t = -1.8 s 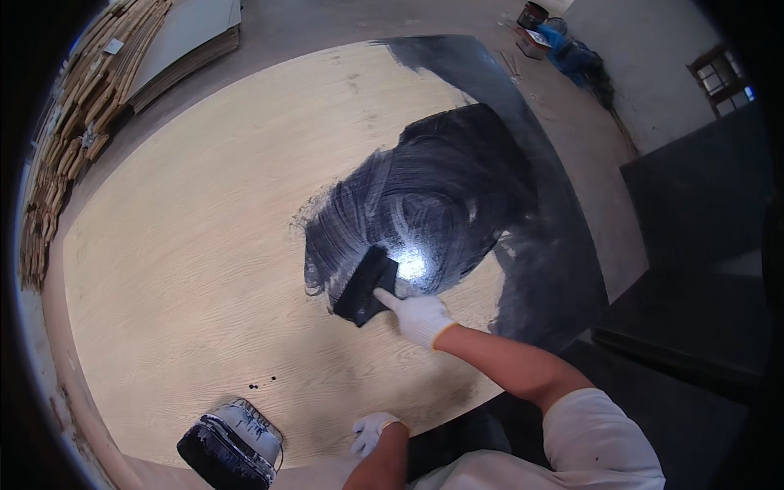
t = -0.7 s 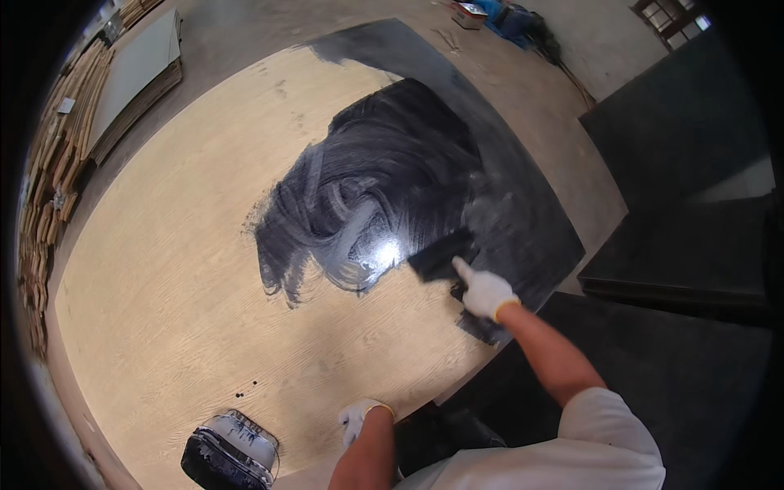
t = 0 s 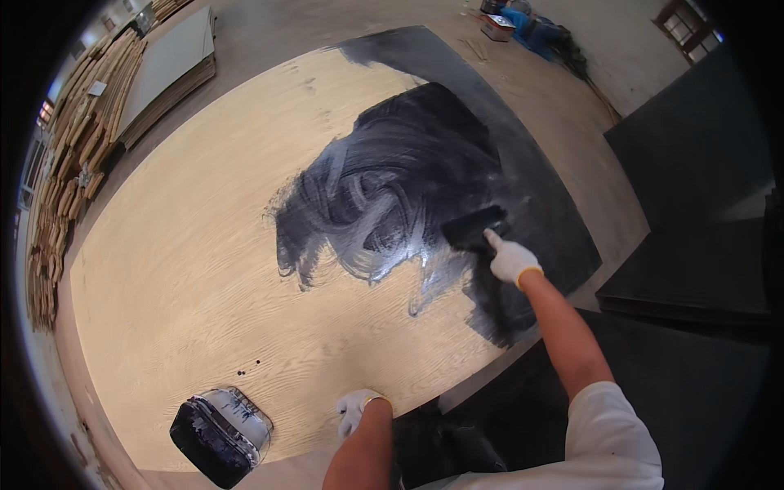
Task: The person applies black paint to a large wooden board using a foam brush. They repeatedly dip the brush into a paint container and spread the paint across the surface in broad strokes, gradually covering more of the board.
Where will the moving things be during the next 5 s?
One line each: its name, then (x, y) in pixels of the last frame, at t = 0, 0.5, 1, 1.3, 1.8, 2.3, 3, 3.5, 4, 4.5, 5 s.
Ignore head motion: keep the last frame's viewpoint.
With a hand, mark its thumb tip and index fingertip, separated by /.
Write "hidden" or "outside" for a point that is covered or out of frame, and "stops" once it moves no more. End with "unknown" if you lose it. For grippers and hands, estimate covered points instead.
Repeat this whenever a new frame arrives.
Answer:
wide black foam brush: (477, 230) (414, 254) (431, 102) (377, 100) (333, 171) (330, 151) (316, 166) (287, 186) (295, 294) (329, 297) (248, 249)
left hand: (347, 407)/(346, 432) (343, 418)/(349, 437) (339, 429)/(346, 445) (337, 437)/(345, 452) (340, 430)/(349, 445) (347, 417)/(346, 444) (358, 408)/(356, 437) (361, 401)/(359, 430) (370, 422)/(366, 421) (325, 389)/(299, 381) (326, 390)/(298, 381)
right hand: (502, 260)/(489, 230) (454, 282)/(430, 253) (468, 117)/(443, 101) (413, 108)/(385, 98) (376, 175)/(350, 166) (360, 155)/(340, 144) (351, 175)/(327, 156) (321, 208)/(306, 188) (333, 309)/(306, 287) (368, 311)/(343, 288) (270, 264)/(257, 249)

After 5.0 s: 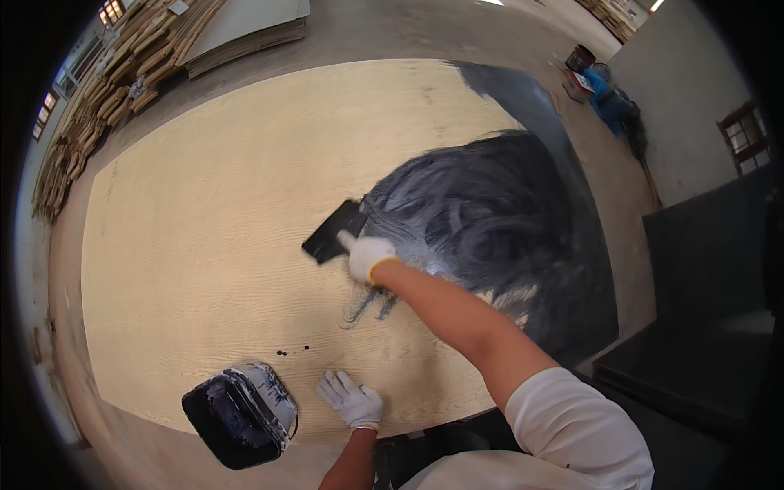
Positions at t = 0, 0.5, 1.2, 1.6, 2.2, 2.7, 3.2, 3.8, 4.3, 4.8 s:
wide black foam brush: (336, 233) (354, 291) (520, 303) (453, 325) (363, 382) (416, 387) (408, 377) (205, 389) (187, 379) (155, 374)
square paint bucket: (239, 415) (239, 415) (239, 415) (239, 415) (239, 415) (237, 416) (219, 410) (207, 407) (186, 406) (154, 401)
left hand: (363, 388)/(340, 373) (355, 393)/(333, 375) (355, 385)/(333, 369) (352, 382)/(333, 366) (275, 456)/(273, 440) (240, 441)/(256, 418) (212, 432)/(221, 412) (211, 425)/(217, 412) (195, 425)/(202, 415) (166, 418)/(174, 409)
right hand: (356, 256)/(343, 235) (386, 323)/(366, 294) (521, 338)/(523, 310) (475, 356)/(464, 325) (376, 410)/(372, 379) (417, 420)/(418, 414) (410, 413)/(420, 402) (225, 414)/(230, 406) (201, 392)/(206, 384) (171, 390)/(173, 380)

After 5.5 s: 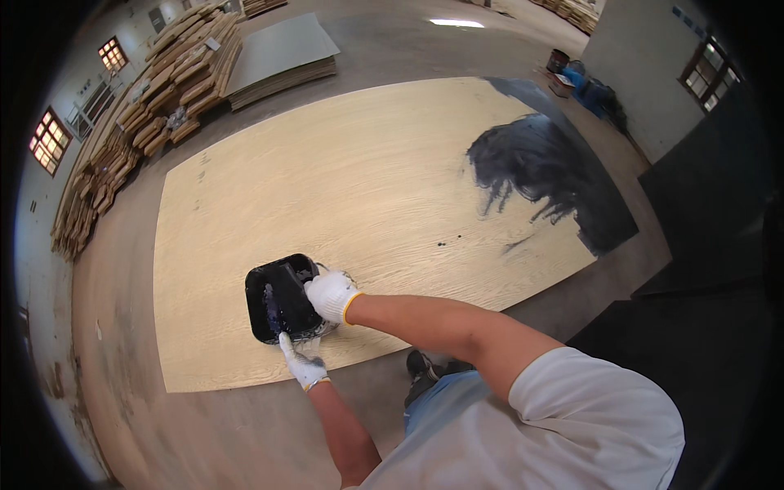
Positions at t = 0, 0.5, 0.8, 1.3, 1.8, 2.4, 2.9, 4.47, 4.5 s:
wide black foam brush: (294, 282) (399, 252) (464, 267) (550, 247) (571, 231) (575, 258) (583, 262) (518, 303) (528, 297)
left hand: (280, 335)/(292, 323) (260, 333)/(269, 320) (273, 370)/(286, 369) (386, 425)/(384, 431) (407, 366)/(401, 367) (387, 396)/(382, 396) (388, 413)/(385, 413) (407, 425)/(403, 425) (404, 428)/(400, 428)
right hand: (321, 301)/(323, 298) (421, 280)/(420, 261) (487, 294)/(479, 278) (553, 272)/(555, 257) (574, 249)/(574, 238) (576, 285)/(576, 271) (590, 284)/(590, 269) (527, 333)/(527, 312) (534, 328)/(534, 307)

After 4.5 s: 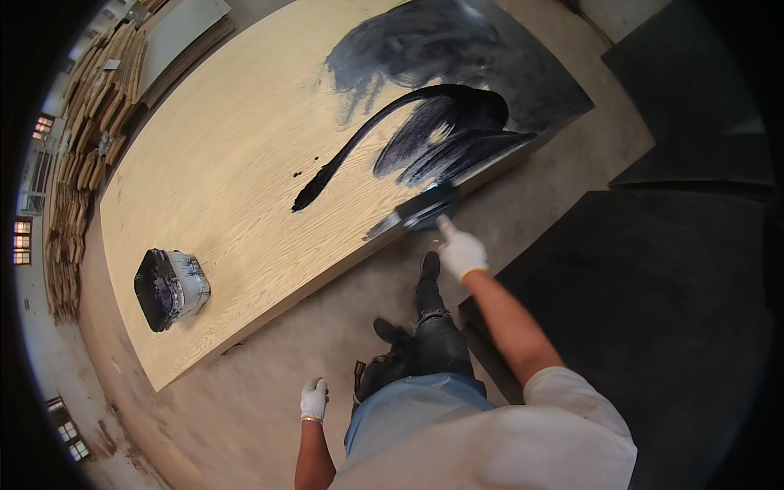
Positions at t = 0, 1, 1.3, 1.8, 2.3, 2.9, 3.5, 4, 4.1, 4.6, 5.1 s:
wide black foam brush: (429, 208) (475, 183) (364, 252) (359, 251) (312, 285) (217, 339) (226, 346) (250, 327) (240, 332) (211, 347) (266, 304)
left hand: (324, 377)/(325, 377) (341, 370)/(339, 370) (340, 373)/(338, 370) (335, 403)/(336, 402) (300, 391)/(304, 391) (239, 406)/(244, 405) (245, 408)/(250, 406) (254, 418)/(259, 416) (256, 423)/(262, 421) (263, 434)/(269, 433) (257, 411)/(261, 409)
right hand: (443, 247)/(442, 219) (498, 216)/(490, 191) (383, 287)/(379, 261) (371, 284)/(374, 256) (324, 321)/(324, 292) (229, 363)/(229, 344) (243, 373)/(238, 352) (266, 355)/(262, 329) (256, 364)/(251, 338) (225, 366)/(223, 349) (278, 328)/(280, 308)

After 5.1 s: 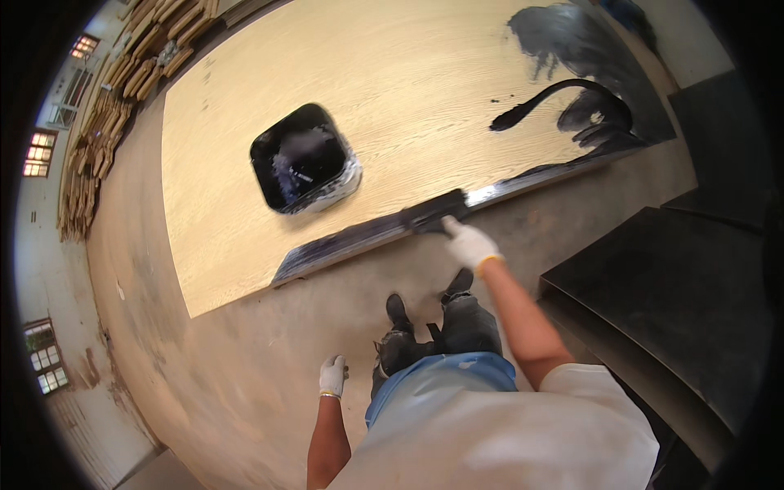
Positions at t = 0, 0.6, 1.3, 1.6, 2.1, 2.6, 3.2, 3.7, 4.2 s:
wide black foam brush: (436, 213) (495, 179) (585, 159) (590, 154) (579, 117) (613, 142) (604, 100) (596, 120) (582, 88)
left hand: (342, 356)/(343, 354) (399, 318)/(393, 320) (449, 275)/(446, 282) (449, 266)/(446, 271) (522, 283)/(515, 288) (521, 267)/(516, 270) (526, 262)/(519, 266) (531, 281)/(525, 286) (528, 288)/(524, 291)
right hand: (450, 239)/(448, 221) (502, 208)/(502, 191) (592, 183)/(592, 168) (600, 179)/(596, 162) (595, 139)/(585, 124) (624, 162)/(617, 148) (615, 119)/(607, 106) (617, 139)/(602, 126) (601, 107)/(587, 93)

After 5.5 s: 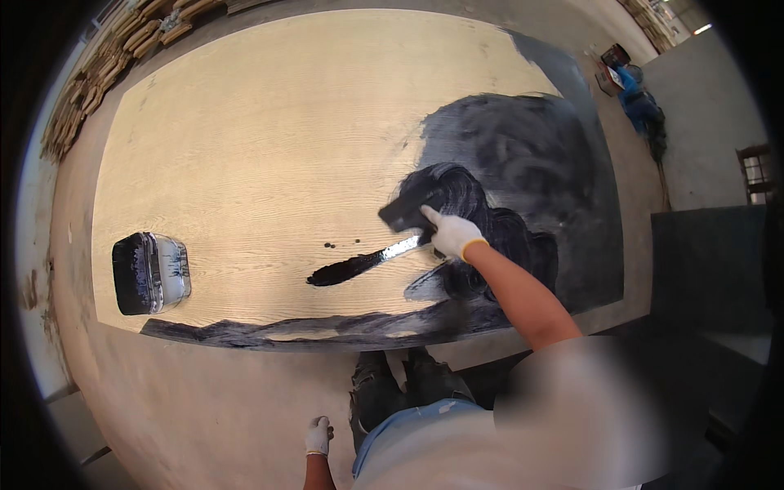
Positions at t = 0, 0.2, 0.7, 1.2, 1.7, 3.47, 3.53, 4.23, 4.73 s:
wide black foam brush: (413, 206) (430, 181) (474, 222) (420, 291) (483, 277) (365, 333) (372, 335) (281, 332) (303, 343)
left hand: (326, 416)/(327, 416) (323, 414)/(324, 413) (328, 415)/(329, 415) (323, 403)/(324, 402) (323, 407)/(324, 406) (241, 391)/(242, 388) (235, 388)/(236, 385) stops
right hand: (443, 235)/(427, 207) (450, 209)/(442, 183) (491, 259)/(486, 230) (443, 331)/(435, 298) (490, 311)/(490, 280) (378, 374)/(388, 342) (380, 373)/(392, 343) (296, 372)/(299, 340) (301, 378)/(313, 348)

